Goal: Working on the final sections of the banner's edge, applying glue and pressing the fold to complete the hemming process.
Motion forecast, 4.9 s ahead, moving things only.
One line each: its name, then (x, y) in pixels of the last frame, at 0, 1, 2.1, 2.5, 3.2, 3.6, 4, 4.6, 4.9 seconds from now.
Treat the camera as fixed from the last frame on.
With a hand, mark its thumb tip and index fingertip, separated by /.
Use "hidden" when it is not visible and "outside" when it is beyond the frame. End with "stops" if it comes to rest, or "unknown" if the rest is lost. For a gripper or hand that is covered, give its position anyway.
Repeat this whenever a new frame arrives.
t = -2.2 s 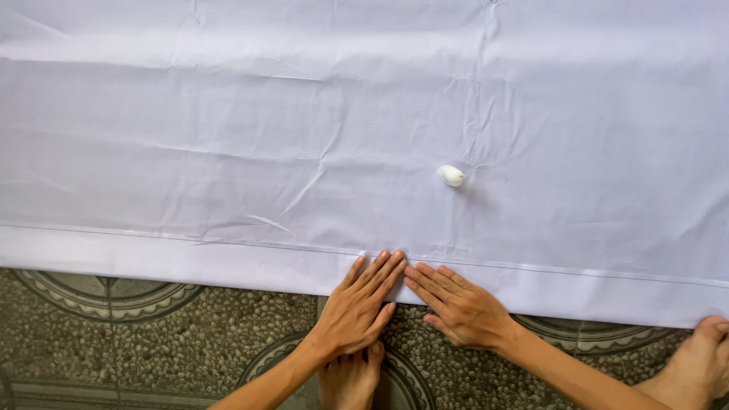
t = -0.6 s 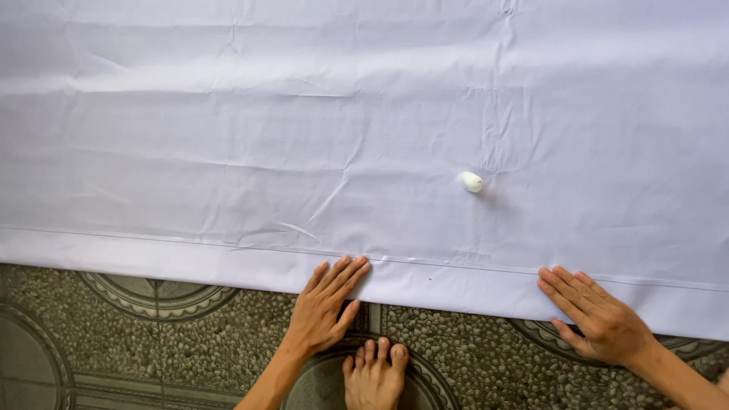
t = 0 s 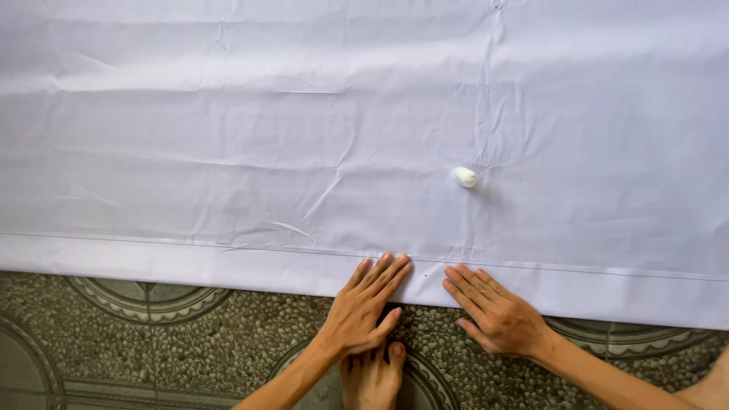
left hand: (399, 311)/(410, 266) (325, 312)/(330, 270) (452, 311)/(469, 268) (317, 289)/(318, 248) (403, 288)/(399, 241) (328, 275)/(331, 239) (415, 254)/(416, 215) (455, 265)/(459, 254) (449, 265)/(452, 258)
right hand: (456, 320)/(445, 283) (403, 310)/(388, 268) (520, 313)/(529, 259) (522, 313)/(532, 259) (375, 315)/(392, 257) (466, 308)/(466, 259) (450, 261)/(458, 216) (463, 255)/(465, 252) (459, 255)/(465, 258)

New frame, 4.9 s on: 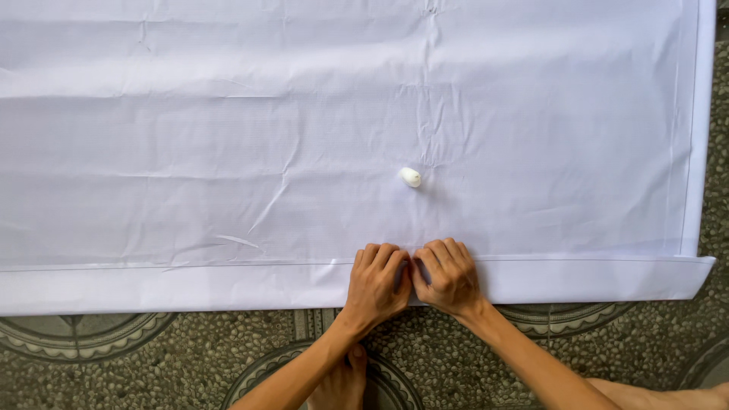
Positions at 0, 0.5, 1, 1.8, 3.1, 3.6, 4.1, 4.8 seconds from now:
small white glue bottle: (410, 177) (410, 177) (410, 177) (410, 177) (471, 199) (524, 192) (598, 179) (564, 212)
left hand: (405, 269)/(407, 262) (399, 269)/(404, 262) (399, 267)/(404, 261) (411, 267)/(409, 260) (435, 266)/(435, 260) (513, 277)/(509, 260) (534, 265)/(525, 263) (540, 298)/(545, 267)
right hand: (414, 258)/(419, 261) (410, 258)/(417, 263) (411, 255)/(416, 259) (403, 187)/(423, 160) (472, 206)/(480, 197) (524, 201)/(530, 192) (597, 189)/(606, 179) (568, 217)/(572, 202)

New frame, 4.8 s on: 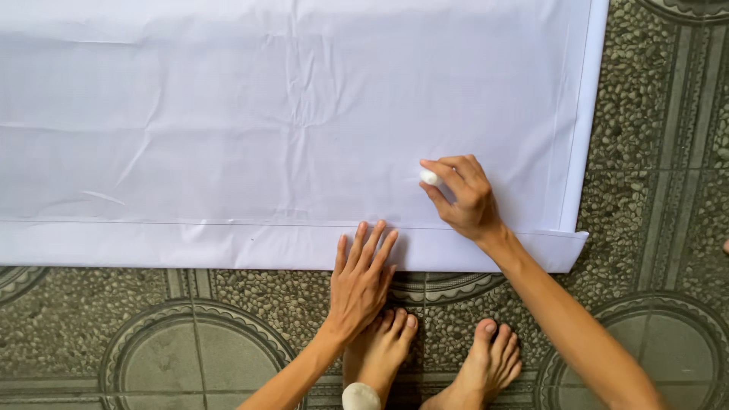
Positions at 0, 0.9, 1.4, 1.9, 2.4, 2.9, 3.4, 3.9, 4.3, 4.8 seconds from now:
small white glue bottle: (429, 177) (437, 165) (437, 165) (437, 165) (423, 190) (384, 206) (375, 219) (364, 216) (370, 221) (394, 222)
left hand: (394, 262)/(396, 232) (430, 236)/(425, 197) (431, 236)/(430, 200) (413, 255)/(414, 221) (360, 238)/(346, 227) (348, 236)/(339, 230) (339, 233)/(333, 234) (335, 231)/(323, 236) (336, 231)/(326, 230) (336, 231)/(327, 232)
right hand: (424, 181)/(424, 165) (440, 257)/(437, 224) (488, 247)/(490, 207) (480, 235)/(516, 192) (402, 181)/(404, 169) (390, 212)/(371, 184) (375, 225)/(372, 214) (361, 220)/(355, 213) (367, 226)/(365, 218) (394, 226)/(391, 221)

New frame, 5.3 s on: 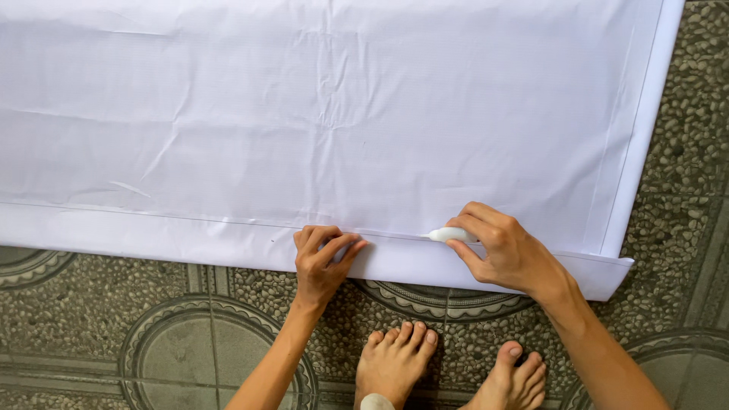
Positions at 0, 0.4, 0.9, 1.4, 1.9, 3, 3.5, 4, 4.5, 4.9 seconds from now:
small white glue bottle: (451, 235) (467, 237) (491, 238) (522, 243) (549, 244) (576, 160) stops
left hand: (363, 237)/(356, 237) (365, 236)/(360, 238) (365, 237)/(361, 237) (367, 238)/(361, 238) (368, 237)/(361, 239) (383, 265)/(389, 247) (413, 280)/(425, 253) (417, 299)/(423, 255) (413, 293)/(424, 250) (425, 301)/(432, 252)
right hand: (451, 240)/(448, 233) (467, 242)/(464, 235) (491, 243)/(487, 236) (518, 249)/(520, 239) (545, 250)/(548, 242) (561, 160)/(582, 154) (418, 306)/(416, 272) (428, 313)/(421, 260) (489, 304)/(485, 255) (501, 300)/(502, 254)

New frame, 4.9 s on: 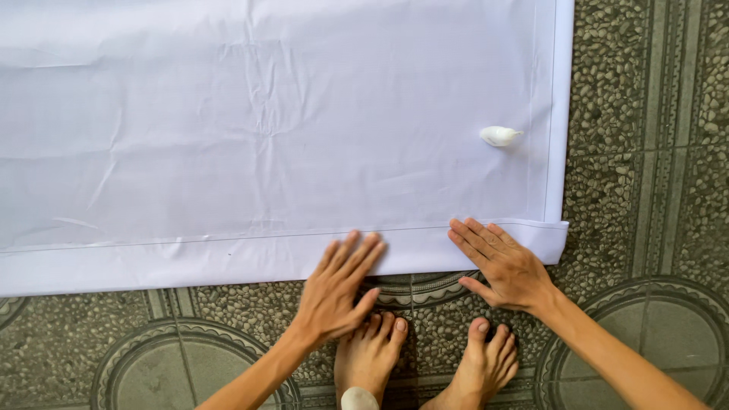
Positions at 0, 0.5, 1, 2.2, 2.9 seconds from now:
left hand: (381, 290)/(383, 242) (433, 278)/(448, 233) (323, 280)/(328, 237) (283, 292)/(282, 249) (317, 296)/(320, 253)
right hand: (459, 279)/(451, 235) (472, 285)/(460, 242) (487, 276)/(480, 242) (487, 274)/(483, 244) (430, 282)/(417, 243)

